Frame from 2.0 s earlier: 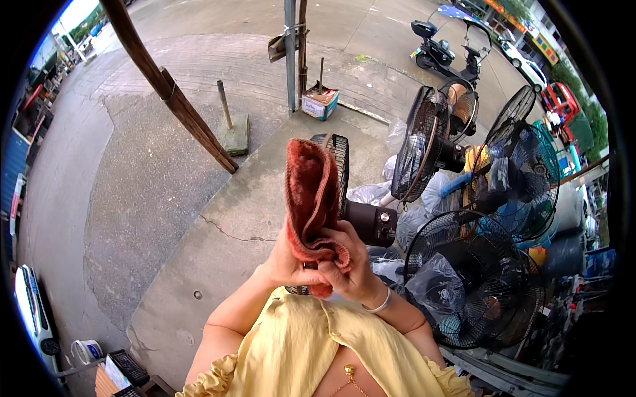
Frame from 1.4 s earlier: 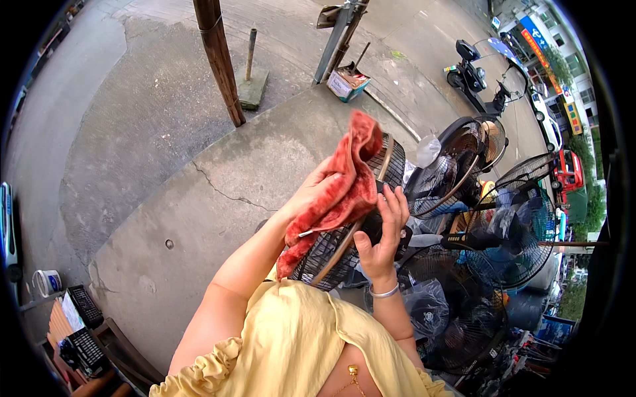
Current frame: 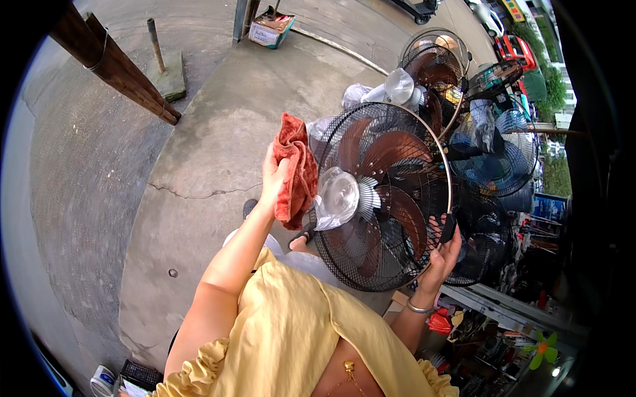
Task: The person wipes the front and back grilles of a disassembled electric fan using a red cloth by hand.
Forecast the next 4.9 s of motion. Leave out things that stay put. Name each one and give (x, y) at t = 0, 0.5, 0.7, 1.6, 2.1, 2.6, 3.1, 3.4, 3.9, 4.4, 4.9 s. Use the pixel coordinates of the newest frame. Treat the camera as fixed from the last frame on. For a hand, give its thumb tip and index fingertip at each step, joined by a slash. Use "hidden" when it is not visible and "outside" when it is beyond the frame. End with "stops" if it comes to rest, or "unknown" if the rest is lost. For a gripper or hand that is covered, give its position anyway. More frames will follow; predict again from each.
red cloth: (296, 171) (408, 193) (341, 177) (362, 135) (395, 162) (418, 190) (426, 152) (431, 207) (419, 213) (382, 141) (384, 153)
black electric fan with brown blades: (383, 197) (376, 210) (386, 205) (393, 208) (398, 230) (391, 251) (411, 223) (414, 250) (410, 254) (414, 233) (419, 233)
left hand: (292, 155)/(288, 136) (398, 210)/(428, 188) (344, 175)/(355, 152) (380, 114)/(379, 102) (405, 145)/(413, 135) (420, 245)/(426, 237) (421, 194)/(419, 187) (425, 223)/(425, 210) (410, 228)/(419, 219) (396, 123)/(393, 126) (397, 128)/(392, 130)
right hand: (434, 251)/(452, 220) (414, 276)/(441, 250) (412, 271)/(441, 248) (408, 277)/(425, 251) (405, 273)/(424, 247) (404, 274)/(420, 253) (375, 268)/(419, 250) (379, 264)/(422, 247) (374, 267)/(413, 250) (377, 270)/(421, 252) (380, 270)/(422, 248)

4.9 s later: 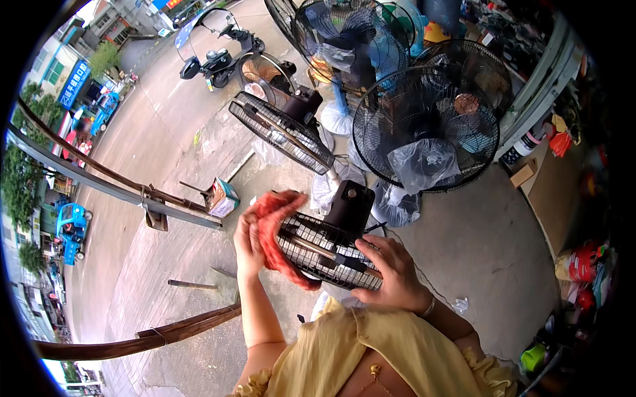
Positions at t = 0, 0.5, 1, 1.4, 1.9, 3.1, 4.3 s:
red cloth: (273, 233) (307, 247) (255, 236) (308, 243) (257, 238) (302, 241) (275, 233)
black electric fan with brown blades: (328, 250) (345, 247) (319, 251) (343, 256) (319, 249) (344, 216) (331, 244)
left hand: (253, 221)/(258, 220) (305, 261)/(299, 259) (249, 228)/(247, 215) (316, 255)/(303, 251) (245, 222)/(247, 216) (348, 259)/(335, 252) (262, 219)/(254, 206)

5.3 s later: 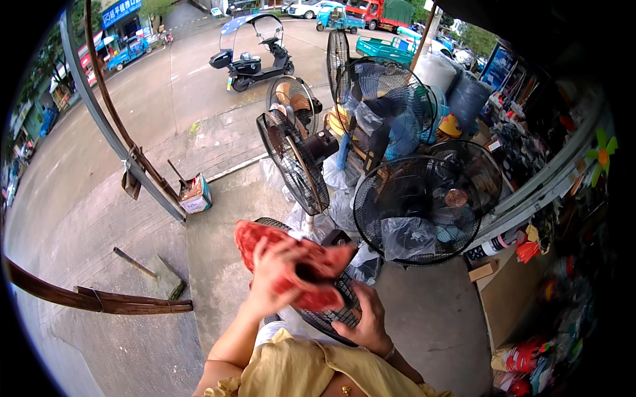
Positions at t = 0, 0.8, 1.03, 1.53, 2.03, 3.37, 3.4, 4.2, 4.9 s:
red cloth: (296, 264) (255, 247) (291, 259) (245, 240) (253, 242) (299, 274) (301, 270) (297, 284) (289, 289)
black electric fan with brown blades: (320, 298) (311, 279) (319, 293) (306, 273) (310, 274) (324, 279) (323, 274) (307, 270) (312, 272)
left hand: (298, 284)/(298, 265) (255, 247)/(251, 235) (294, 274)/(284, 248) (238, 232)/(234, 222) (244, 230)/(242, 220) (312, 294)/(302, 282) (309, 291)/(299, 281) (315, 301)/(303, 289) (316, 299)/(304, 287)
right hand: (332, 320)/(352, 284) (333, 320)/(356, 282) (334, 321)/(356, 283) (333, 319)/(356, 282) (332, 321)/(356, 283) (338, 323)/(360, 285) (338, 323)/(360, 283) (344, 321)/(376, 280) (358, 319)/(387, 275)

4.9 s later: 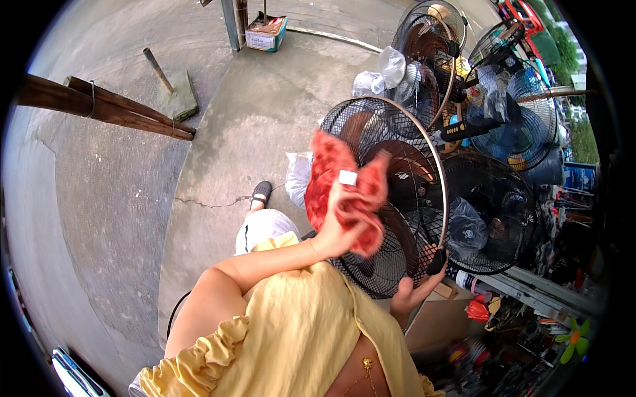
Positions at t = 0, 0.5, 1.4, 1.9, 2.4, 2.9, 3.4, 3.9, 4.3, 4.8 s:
red cloth: (345, 194) (312, 174) (305, 169) (356, 119) (300, 179) (374, 124) (406, 192) (409, 156) (416, 196) (412, 210)
black electric fan with brown blades: (386, 197) (379, 193) (373, 194) (385, 200) (376, 195) (384, 220) (384, 212) (405, 224) (414, 235) (431, 237)
left hand: (364, 223)/(362, 203) (315, 178)/(318, 171) (308, 162)/(309, 155) (366, 133)/(357, 110) (311, 177)/(319, 177) (397, 170)/(395, 142) (404, 213)/(402, 207) (399, 193)/(422, 157) (400, 208)/(416, 198) (389, 240)/(411, 220)
right hand: (405, 279)/(444, 254) (403, 279)/(443, 254) (394, 283)/(438, 258) (400, 278)/(441, 253) (391, 281)/(432, 254) (393, 278)/(436, 253) (393, 272)/(432, 249) (386, 268)/(428, 247) (380, 265)/(426, 245) (373, 261)/(423, 245)

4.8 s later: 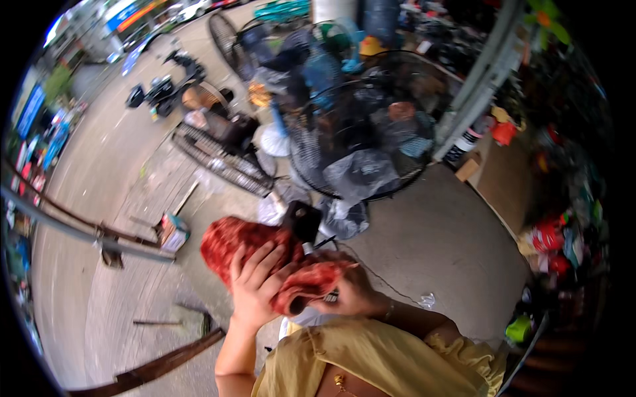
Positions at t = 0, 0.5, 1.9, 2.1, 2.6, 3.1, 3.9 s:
red cloth: (273, 260) (221, 252) (216, 252) (256, 258) (215, 254) (252, 257) (306, 264)
black electric fan with brown blades: (303, 253) (288, 267) (270, 268) (284, 257) (271, 268) (294, 268) (248, 283)
left hand: (289, 289)/(281, 264) (225, 257)/(211, 235) (226, 260)/(212, 247) (293, 285)/(297, 271) (219, 261)/(208, 250) (271, 279)/(263, 260) (311, 317)/(282, 253)
right hand: (312, 301)/(312, 260) (313, 296)/(311, 250) (320, 294)/(323, 248) (319, 297)/(321, 253) (318, 297)/(322, 249) (318, 296)/(324, 248) (343, 255)/(324, 225)

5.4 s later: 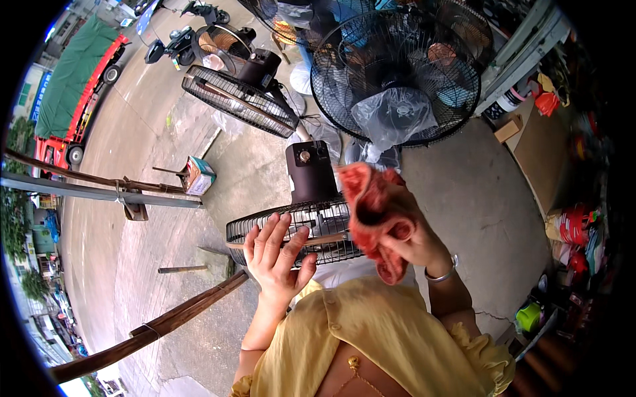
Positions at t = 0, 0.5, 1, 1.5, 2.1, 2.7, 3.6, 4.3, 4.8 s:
red cloth: (376, 218) (364, 215) (410, 213) (414, 221) (414, 219) (372, 234) (404, 216) (381, 233) (371, 239)
black electric fan with brown blades: (310, 230) (299, 231) (320, 228) (319, 227) (319, 225) (309, 220) (334, 215) (327, 222) (322, 220)
left hand: (311, 251)/(302, 229) (290, 244)/(289, 225) (280, 242)/(280, 218) unknown
right hand: (372, 238)/(371, 207) (368, 236)/(360, 205) (401, 214)/(402, 204) (394, 226)/(402, 205) (399, 226)/(414, 213) (359, 239)/(377, 221) (394, 221)/(402, 203) (384, 237)/(373, 216) (335, 233)/(350, 225)

